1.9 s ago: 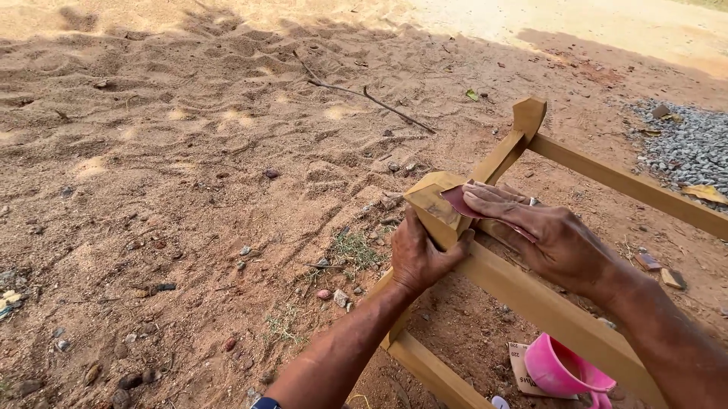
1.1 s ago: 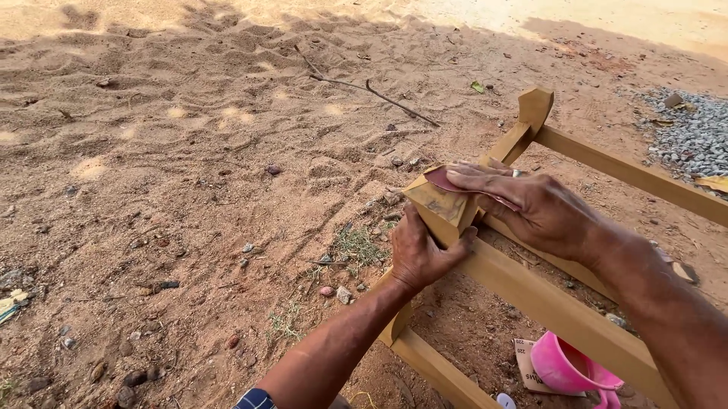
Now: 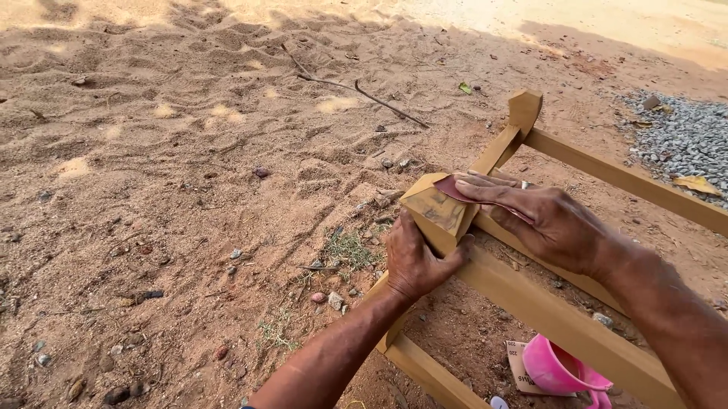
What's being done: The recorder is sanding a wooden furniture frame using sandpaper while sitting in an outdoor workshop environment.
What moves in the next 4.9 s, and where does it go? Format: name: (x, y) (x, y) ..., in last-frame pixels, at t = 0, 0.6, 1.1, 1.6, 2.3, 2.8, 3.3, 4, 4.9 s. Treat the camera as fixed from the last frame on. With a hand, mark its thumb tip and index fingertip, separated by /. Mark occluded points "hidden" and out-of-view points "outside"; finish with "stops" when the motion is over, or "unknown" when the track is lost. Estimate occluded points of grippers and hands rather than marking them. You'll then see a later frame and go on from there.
dark red sandpaper sheet: (458, 191) (513, 230) (545, 253) (543, 250) (546, 252) (546, 253) (545, 258) (551, 255) (549, 250)
left hand: (466, 244)/(427, 209) (455, 254)/(404, 191) (427, 223)/(399, 198) (452, 236)/(437, 191) (436, 217)/(391, 186) (445, 281)/(468, 242) (477, 265)/(467, 182) (439, 305)/(482, 243) (500, 254)/(483, 179)
right hand: (480, 218)/(453, 190) (558, 262)/(559, 269) (554, 263)/(554, 267) (554, 261)/(555, 277) (557, 263)/(557, 274) (556, 263)/(558, 275) (556, 268)/(554, 275) (559, 267)/(560, 275) (557, 261)/(560, 273)

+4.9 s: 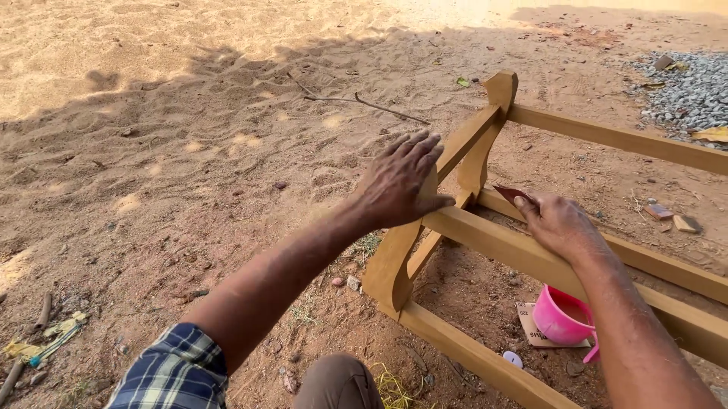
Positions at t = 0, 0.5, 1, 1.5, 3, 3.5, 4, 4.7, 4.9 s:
dark red sandpaper sheet: (513, 197) (514, 198) (518, 196) (521, 196) (405, 284) (403, 266) (392, 234) (408, 203) (412, 199)
left hand: (449, 194)/(433, 137) (386, 181)/(365, 148) (419, 183)/(406, 137) (434, 260)/(400, 210) (377, 275)/(387, 276) (380, 258)/(379, 247) (415, 264)/(378, 224) (418, 212)/(374, 186) (422, 206)/(384, 181)
right hand: (519, 204)/(528, 216) (521, 204)/(534, 205) (523, 203)/(536, 214) (526, 201)/(540, 216) (408, 330)/(422, 275) (402, 284)/(416, 239) (399, 226)/(402, 206) (457, 166)/(445, 149) (414, 127)/(398, 131)

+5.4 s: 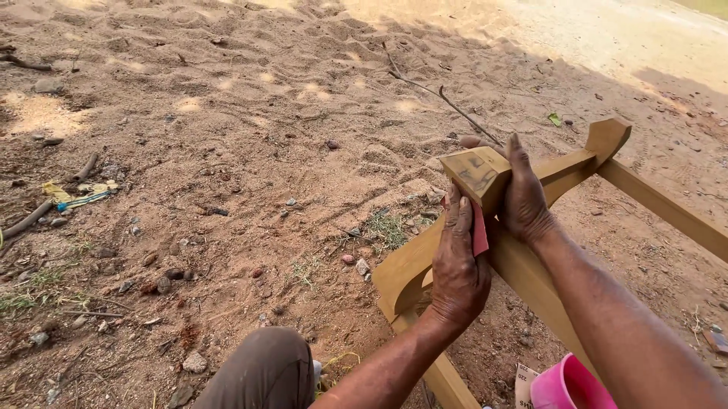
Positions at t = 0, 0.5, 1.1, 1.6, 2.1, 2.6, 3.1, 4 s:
dark red sandpaper sheet: (477, 228) (477, 210) (499, 227) (506, 228) (490, 214) (514, 239) (512, 242) (495, 232)
left hand: (478, 240)/(465, 194) (489, 213)/(461, 174) (496, 225)/(464, 187) (513, 235)/(481, 190) (501, 225)/(470, 183) (516, 241)/(483, 195) (526, 273)/(501, 225) (497, 240)/(474, 194)
right hand: (521, 133)/(465, 144) (517, 143)/(472, 145) (513, 146)/(469, 148) (518, 149)/(473, 147) (519, 151)/(476, 149) (515, 149)/(472, 146) stops

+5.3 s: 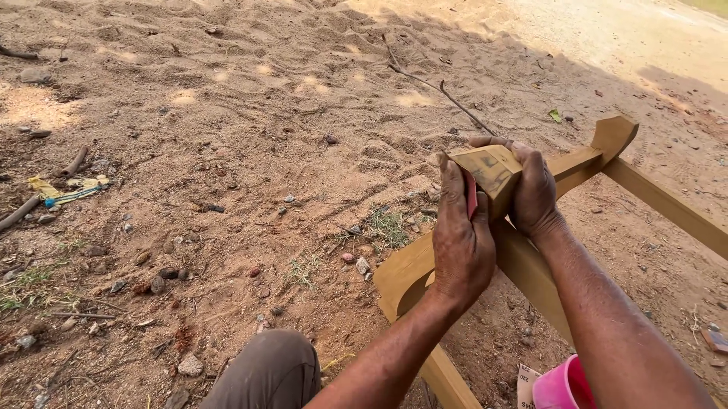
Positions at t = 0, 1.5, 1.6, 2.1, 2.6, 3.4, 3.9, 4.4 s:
dark red sandpaper sheet: (470, 193) (471, 191) (501, 231) (512, 242) (483, 211) (485, 210) (489, 213) (470, 227)
left hand: (494, 221)/(466, 175) (482, 212)/(459, 168) (492, 238)/(468, 187) (509, 270)/(491, 215) (491, 238)/(465, 188) (492, 226)/(470, 180) (486, 242)/(467, 190) (468, 250)/(460, 203)

